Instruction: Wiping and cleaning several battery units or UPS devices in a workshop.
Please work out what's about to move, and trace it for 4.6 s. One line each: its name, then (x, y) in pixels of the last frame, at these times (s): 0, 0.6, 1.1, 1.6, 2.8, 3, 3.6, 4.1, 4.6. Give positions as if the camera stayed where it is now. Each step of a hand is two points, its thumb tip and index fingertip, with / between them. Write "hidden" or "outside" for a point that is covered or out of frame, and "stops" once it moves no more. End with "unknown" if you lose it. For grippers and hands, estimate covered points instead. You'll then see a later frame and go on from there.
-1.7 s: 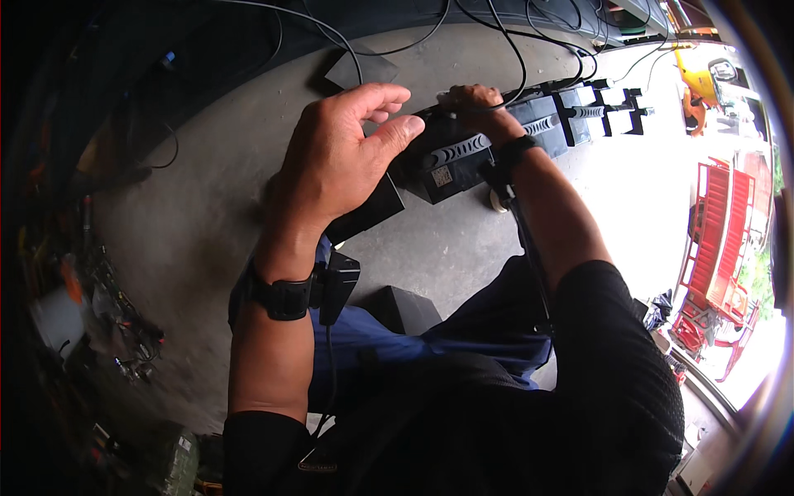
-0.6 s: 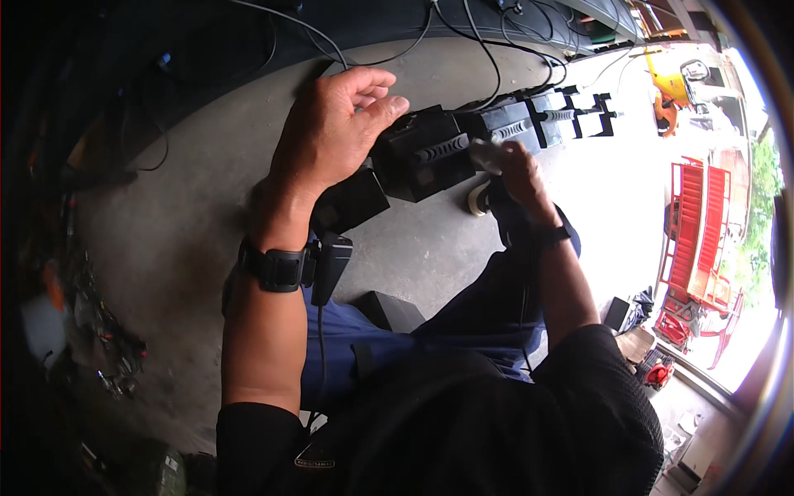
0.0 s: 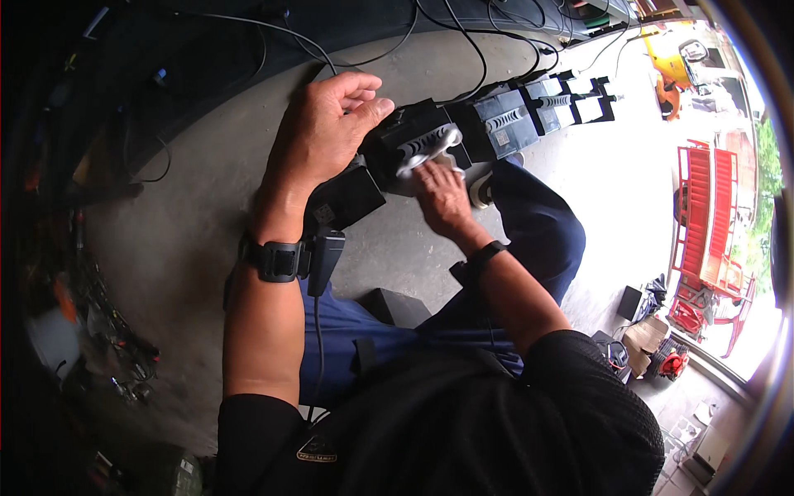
white cleaning cloth: (431, 151) (467, 147) (471, 148) (472, 142) (400, 201) (400, 209) (408, 212) (423, 165) (410, 149)
left hand: (390, 103)/(376, 84) (386, 104)/(373, 85) (385, 99)/(372, 77) (387, 97)/(376, 79) (404, 123)/(405, 99) (396, 119)/(393, 112) (386, 117)/(381, 113) (400, 120)/(407, 135) (389, 119)/(398, 122)
right hand: (423, 193)/(419, 166) (423, 178)/(444, 142) (420, 167)/(446, 132) (435, 165)/(451, 138) (402, 200)/(411, 192) (405, 205)/(409, 200) (415, 206)/(416, 201) (441, 143)/(428, 120) (428, 130)/(419, 102)

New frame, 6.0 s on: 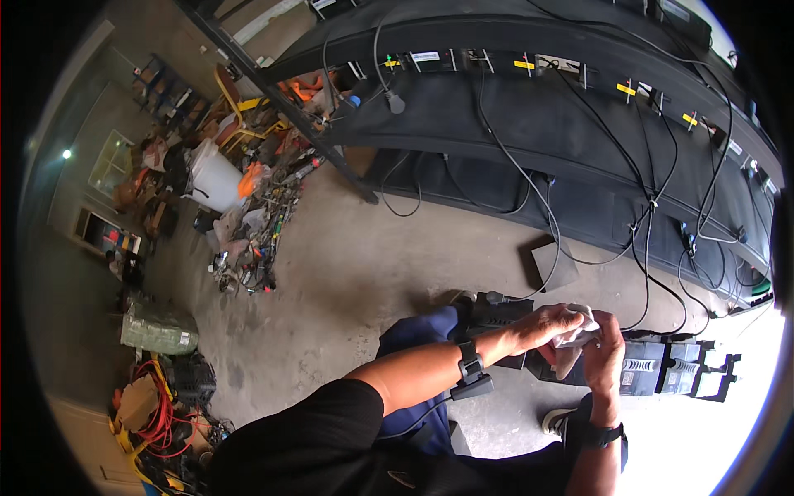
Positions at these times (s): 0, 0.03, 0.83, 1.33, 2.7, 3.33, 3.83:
white cleaning cloth: (572, 334) (571, 331) (559, 317) (569, 368) (533, 303) stops
left hand: (578, 315)/(585, 321) (577, 315)/(584, 318) (559, 329)/(567, 302) (560, 374)/(577, 361) (531, 297)/(537, 291) stops
right hand: (589, 337)/(592, 315) (583, 337)/(585, 315) (573, 343)/(573, 326) (631, 334)/(634, 325) (624, 330)/(633, 315) (615, 337)/(628, 319) (609, 338)/(623, 319)

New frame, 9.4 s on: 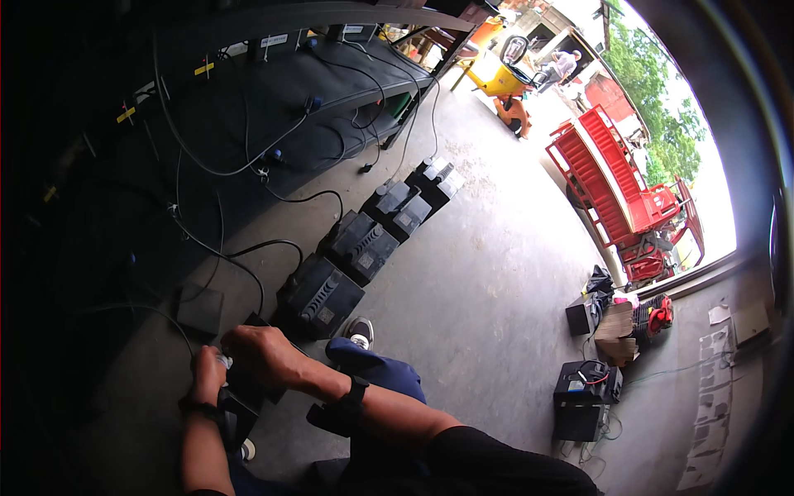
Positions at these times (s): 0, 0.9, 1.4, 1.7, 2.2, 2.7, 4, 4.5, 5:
white cleaning cloth: (225, 361) (222, 360) (225, 359) (220, 363) (220, 376) (216, 375) (217, 382) (222, 382) (218, 361)

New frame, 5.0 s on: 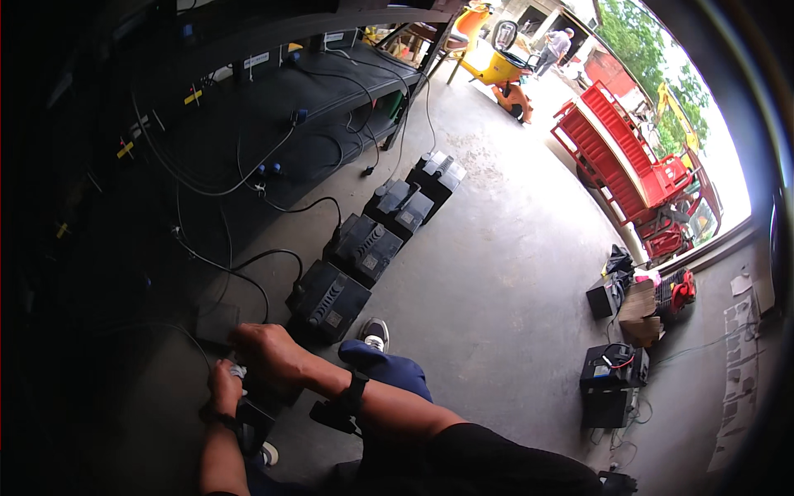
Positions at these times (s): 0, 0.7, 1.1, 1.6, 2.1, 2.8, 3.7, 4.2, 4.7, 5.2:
white cleaning cloth: (237, 371) (219, 376) (228, 371) (265, 300) hidden hidden hidden (312, 351) (316, 352) (318, 361)
left hand: (231, 372)/(231, 366) (227, 385)/(218, 363) (241, 389)/(219, 357) (187, 370)/(161, 350) (177, 370)/(162, 353) (182, 370)/(167, 352) (181, 369)/(170, 354) (185, 364)/(172, 348) (188, 368)/(177, 354) (197, 363)/(185, 346)
right hand: (245, 357)/(234, 339) (221, 384)/(221, 359) (236, 379)/(228, 353) (263, 304)/(267, 285) (293, 356)/(292, 351) (260, 332)/(267, 325) (280, 318)/(283, 310) (317, 358)/(315, 355) (321, 358)/(322, 349) (314, 363)/(311, 354)

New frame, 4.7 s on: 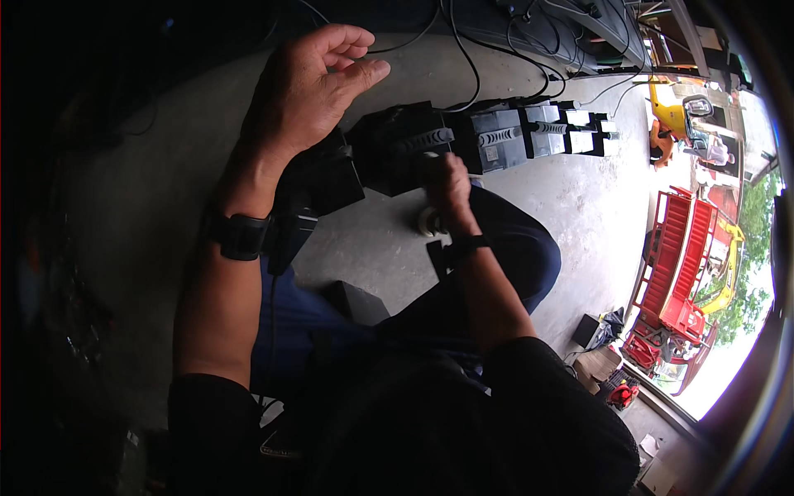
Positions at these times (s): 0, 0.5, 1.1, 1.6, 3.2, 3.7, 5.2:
white cleaning cloth: (428, 165) (417, 174) (387, 191) (395, 190) (373, 187) (385, 186) (432, 162)
left hand: (379, 67)/(366, 44) (403, 70)/(388, 45) (378, 80)/(362, 56) (381, 78)/(362, 57) (393, 92)/(388, 74) (402, 94)/(394, 78) (411, 75)/(392, 57)
right hand: (428, 173)/(436, 167) (410, 173)/(416, 162) (402, 188)/(406, 188) (401, 185)/(405, 182) (393, 186)/(401, 178) (391, 191)/(404, 177) (445, 166)/(447, 170)

